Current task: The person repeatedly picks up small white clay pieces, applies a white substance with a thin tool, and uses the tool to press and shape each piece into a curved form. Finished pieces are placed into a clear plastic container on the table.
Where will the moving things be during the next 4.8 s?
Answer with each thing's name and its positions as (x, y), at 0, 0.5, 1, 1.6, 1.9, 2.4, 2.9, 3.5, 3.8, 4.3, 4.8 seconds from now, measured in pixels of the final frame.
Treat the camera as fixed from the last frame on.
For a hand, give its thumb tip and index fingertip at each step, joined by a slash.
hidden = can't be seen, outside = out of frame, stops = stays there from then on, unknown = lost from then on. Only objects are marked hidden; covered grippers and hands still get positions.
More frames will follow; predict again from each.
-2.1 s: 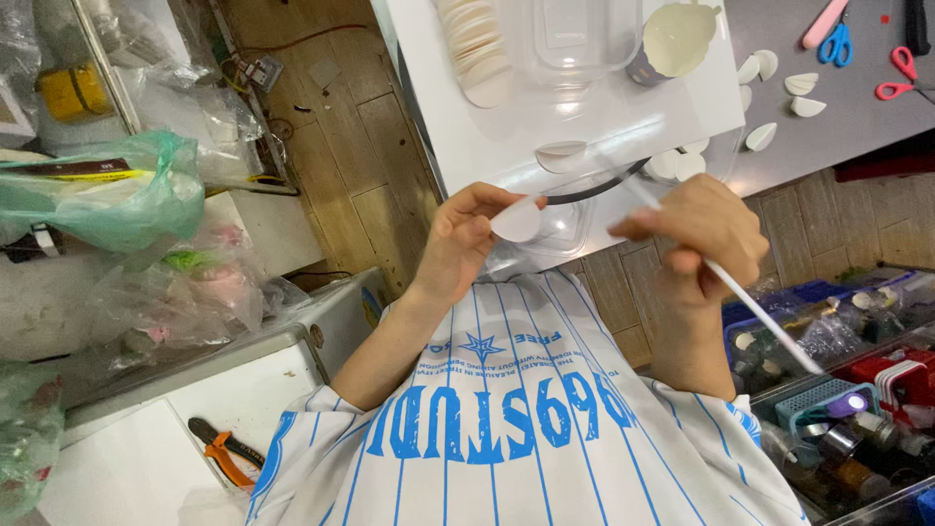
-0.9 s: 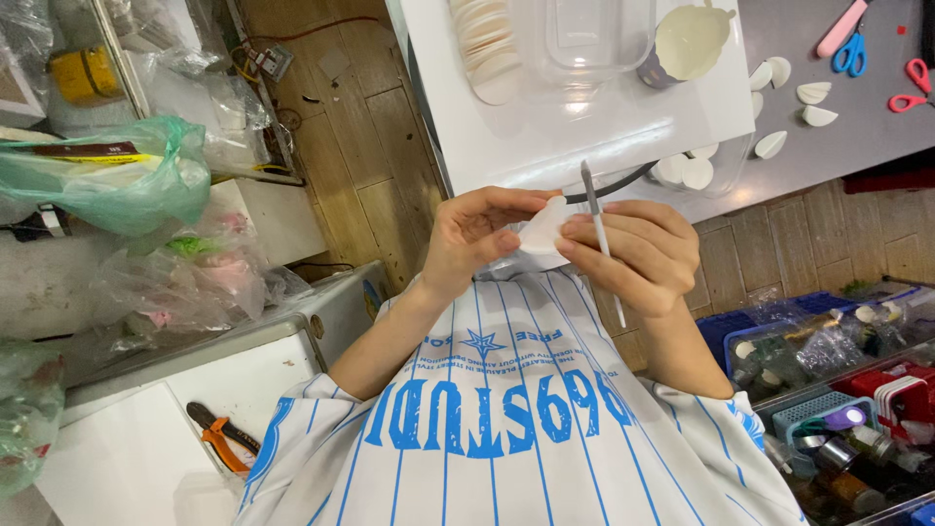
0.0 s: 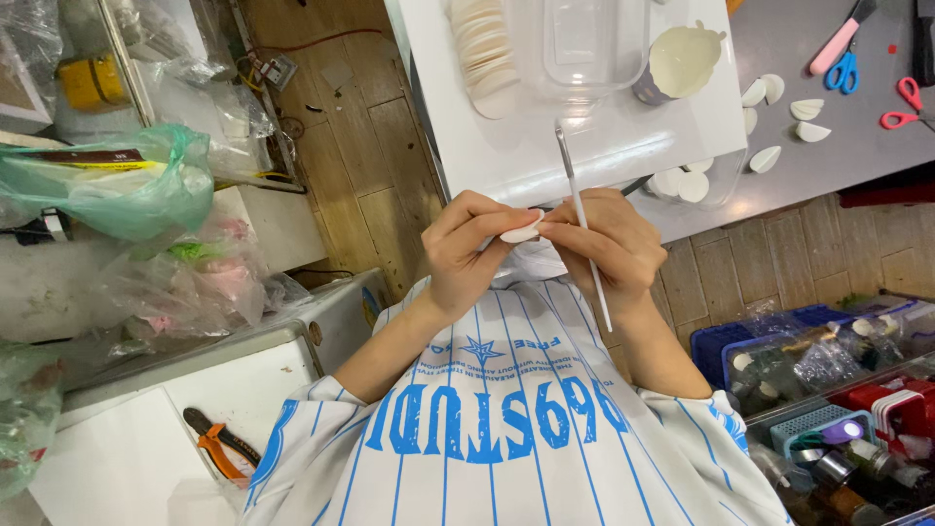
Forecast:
thin white brush: (583, 226) (601, 214) (595, 214) (772, 71) (691, 266) (671, 301) (595, 248) (631, 253) (626, 253) (631, 243) (618, 236)
white layered half-round piece: (522, 229) (528, 214) (545, 221) (518, 243) (514, 236) (514, 249) (546, 266) (576, 251) (573, 251) (567, 231) (553, 219)
white half-round piece: hidden hidden hidden hidden hidden hidden hidden (493, 94) (496, 98) (536, 177) (552, 212)
left hand: (523, 228)/(526, 210) (542, 220)/(533, 219) (532, 224)/(532, 213) (510, 237)/(514, 222) (503, 219)/(516, 206) (503, 232)/(515, 216) (550, 252)/(545, 225) (490, 133)/(496, 97) (496, 123)/(491, 113) (521, 176)/(505, 184) (538, 225)/(524, 232)
right hand: (540, 226)/(549, 221) (547, 221)/(557, 205) (559, 225)/(557, 208) (721, 46)/(715, 57) (679, 271)/(638, 242) (638, 306)/(604, 282) (547, 273)/(552, 250) (591, 245)/(596, 237) (586, 246)/(591, 233) (586, 231)/(596, 218) (571, 224)/(579, 207)

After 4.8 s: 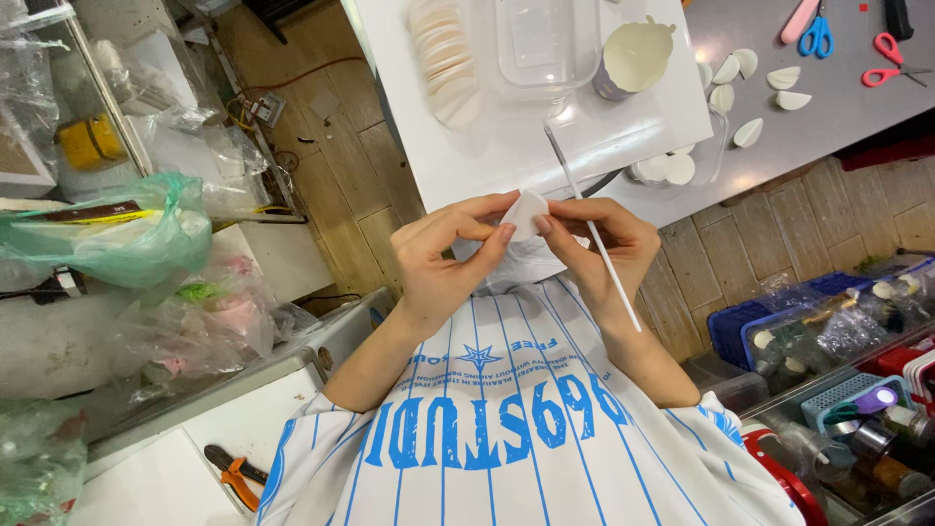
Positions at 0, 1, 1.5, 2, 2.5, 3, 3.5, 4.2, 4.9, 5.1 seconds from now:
thin white brush: (592, 228) (570, 243) (551, 238) (541, 228) (549, 229) (559, 231) (563, 229) (541, 234) (566, 222) (587, 228)
white layered half-round piece: (524, 218) (511, 226) (492, 238) (492, 243) (505, 254) (507, 241) (508, 237) (500, 256) (515, 232) (522, 245)
left hand: (508, 226)/(495, 234) (498, 230)/(491, 214) (492, 243)/(483, 224) (500, 261)/(481, 225) (490, 255)/(490, 228) (508, 263)/(496, 220) (501, 254)/(499, 213) (476, 242)/(485, 237) (513, 261)/(510, 200) (527, 271)/(519, 201)
right hand: (544, 221)/(551, 204) (528, 244)/(532, 225) (506, 266)/(516, 234) (504, 247)/(504, 236) (515, 251)/(516, 242) (519, 246)/(526, 236) (526, 242)/(527, 234) (512, 252)/(513, 247) (534, 252)/(538, 227) (552, 253)/(574, 223)

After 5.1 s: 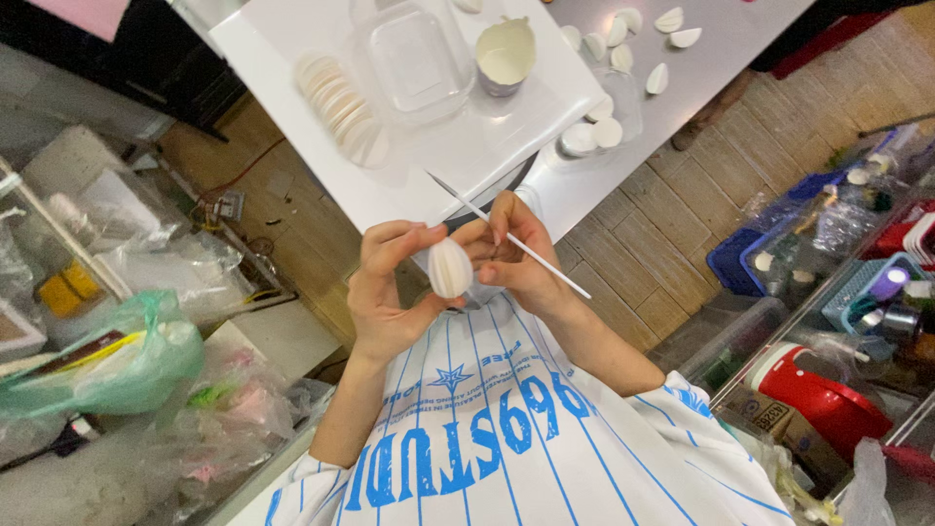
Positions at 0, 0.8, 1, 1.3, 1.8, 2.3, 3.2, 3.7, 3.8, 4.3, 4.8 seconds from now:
thin white brush: (508, 235) (517, 251) (516, 250) (513, 248) (515, 248) (502, 254) (501, 242) (642, 8) (606, 12) (647, 64) (636, 157)
white layered half-round piece: (450, 269) (458, 270) (457, 275) (457, 277) (455, 270) (435, 258) (445, 255) (475, 148) (481, 127) (512, 18) (512, 18)
white square board: (409, 85) (409, 85) (409, 85) (409, 85) (409, 85) (409, 85) (409, 85) (396, 100) (403, 99) (368, 142) (368, 142)
left hand: (465, 290)/(428, 232) (466, 313)/(440, 239) (459, 307)/(444, 246) (453, 309)/(447, 252) (480, 305)/(448, 245) (462, 278)/(425, 237) (462, 273)/(417, 223) (433, 246)/(405, 209) (423, 235)/(400, 201) (382, 184)/(353, 150) (368, 171)/(345, 142)
right hand: (480, 269)/(498, 233) (480, 287)/(511, 255) (482, 287)/(511, 253) (489, 285)/(511, 253) (484, 278)/(509, 250) (477, 288)/(490, 257) (454, 278)/(488, 246) outside outside (633, 39)/(620, 50) (630, 143)/(609, 146)

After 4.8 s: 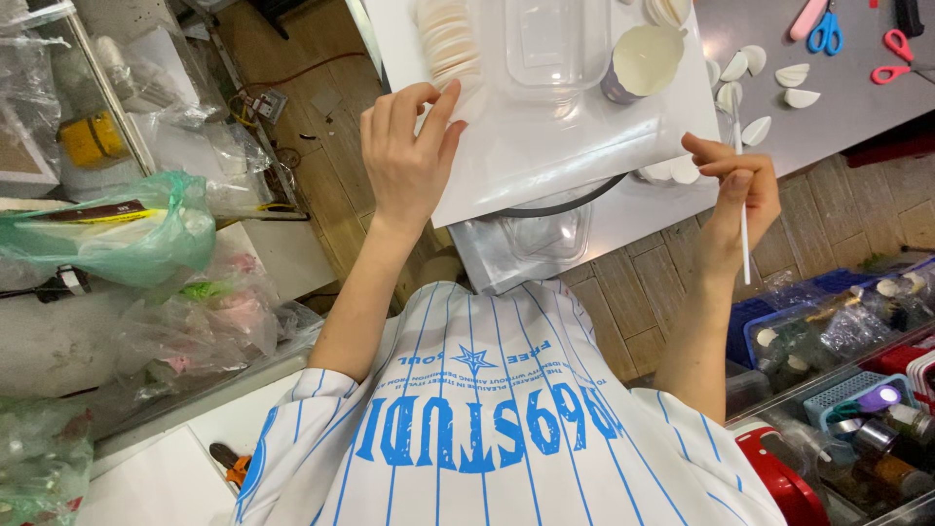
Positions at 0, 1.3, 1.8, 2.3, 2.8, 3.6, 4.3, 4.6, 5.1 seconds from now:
thin white brush: (741, 187) (580, 220) (563, 227) (600, 236) (566, 281) (548, 291) (532, 221) (767, 112) (675, 50)
white half-round piece: (467, 102) (519, 227) (538, 264) (542, 254) (505, 244) (501, 277) (459, 214) (457, 212) (465, 215)
left hand: (462, 124)/(457, 85) (507, 217)/(530, 183) (500, 262)/(508, 230) (534, 290)/(532, 254) (480, 270)/(489, 221) (470, 307)/(499, 263) (436, 228)/(453, 199) (435, 226)/(450, 203) (439, 228)/(455, 208)
right hand: (746, 172)/(711, 169) (538, 234)/(547, 222) (594, 249)/(550, 237) (558, 249)/(564, 236) (506, 290)/(524, 291) (501, 287)/(499, 295) (511, 221)/(483, 200) (674, 58)/(686, 42) (626, 56)/(634, 61)

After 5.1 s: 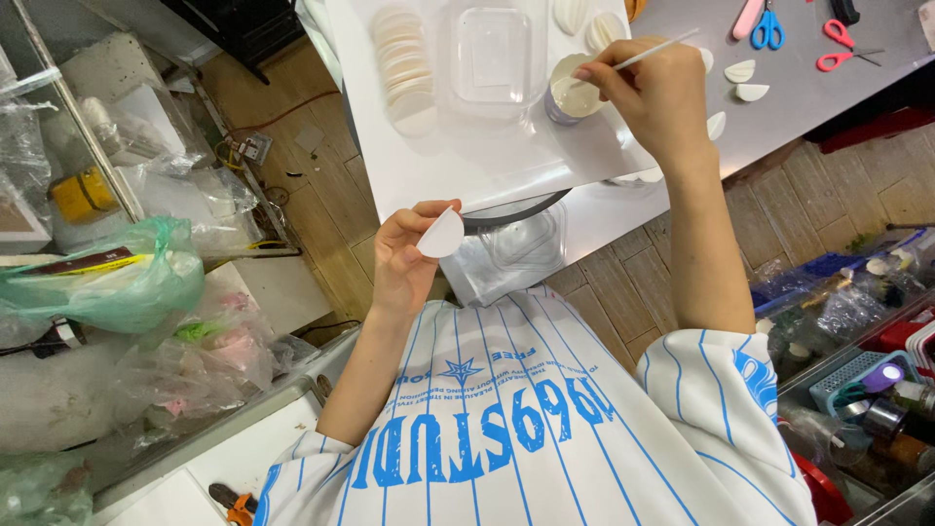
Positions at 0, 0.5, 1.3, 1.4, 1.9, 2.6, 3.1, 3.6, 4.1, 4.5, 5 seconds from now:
thin white brush: (631, 60) (662, 260) (659, 266) (719, 206) (674, 102) (587, 258) (576, 229) (562, 236) (570, 241) (558, 237) (552, 237)
white half-round piece: (441, 234) (469, 247) (481, 253) (477, 253) (468, 237) (474, 243) (489, 255) (511, 237) (514, 236) (477, 220) (472, 222)
white half-round piece: hidden hidden hidden hidden hidden hidden hidden (416, 71) (416, 88) (456, 210) (462, 223)
left hand: (417, 248)/(431, 228) (428, 261)/(460, 241) (449, 271)/(473, 231) (456, 276)/(458, 212) (464, 261)/(448, 198) (469, 267)/(470, 205) (481, 283)/(462, 218) (431, 125)/(421, 77) (408, 92)/(396, 93) (447, 223)/(441, 227) (452, 236)/(447, 243)
right hand: (584, 69)/(593, 73) (604, 307)/(566, 259) (556, 284)/(557, 240) (664, 205)/(619, 175) (606, 97)/(613, 111) (527, 263)/(517, 253) (547, 244)/(527, 234) (515, 240)/(533, 229) (523, 235)/(540, 229) (498, 227)/(521, 224) (489, 224)/(513, 223)

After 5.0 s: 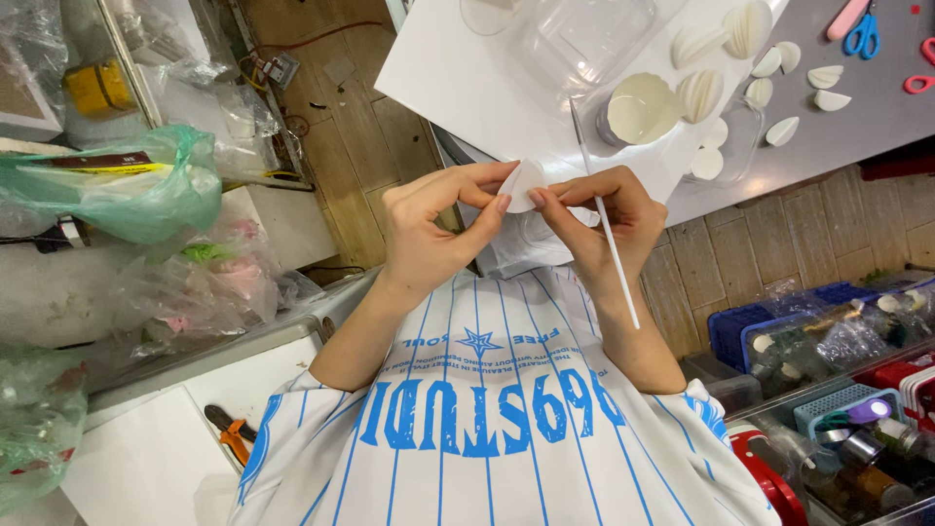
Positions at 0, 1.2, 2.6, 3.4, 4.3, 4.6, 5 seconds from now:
thin white brush: (603, 213) (575, 209) (576, 161) (517, 288) (575, 192) (564, 175) (564, 175)
white half-round piece: (522, 186) (513, 199) (503, 172) hidden (523, 170) (534, 95) (534, 95)
white half-round piece: hidden hidden (477, 55) (482, 83) (472, 72) stops
white square board: (577, 73) (577, 73) (533, 19) (523, 69) stops
left hand: (503, 195)/(497, 202) (505, 202)/(472, 172) (474, 79)/(458, 61) (462, 92)/(480, 70) (454, 84)/(454, 80) (453, 92)/(453, 88) (452, 85)/(450, 76)
right hand: (539, 191)/(565, 193) (525, 189)/(563, 199) (538, 143)/(553, 142) (501, 285)/(487, 269) (539, 173)/(534, 167) (529, 150)/(526, 149) (526, 155)/(523, 154)

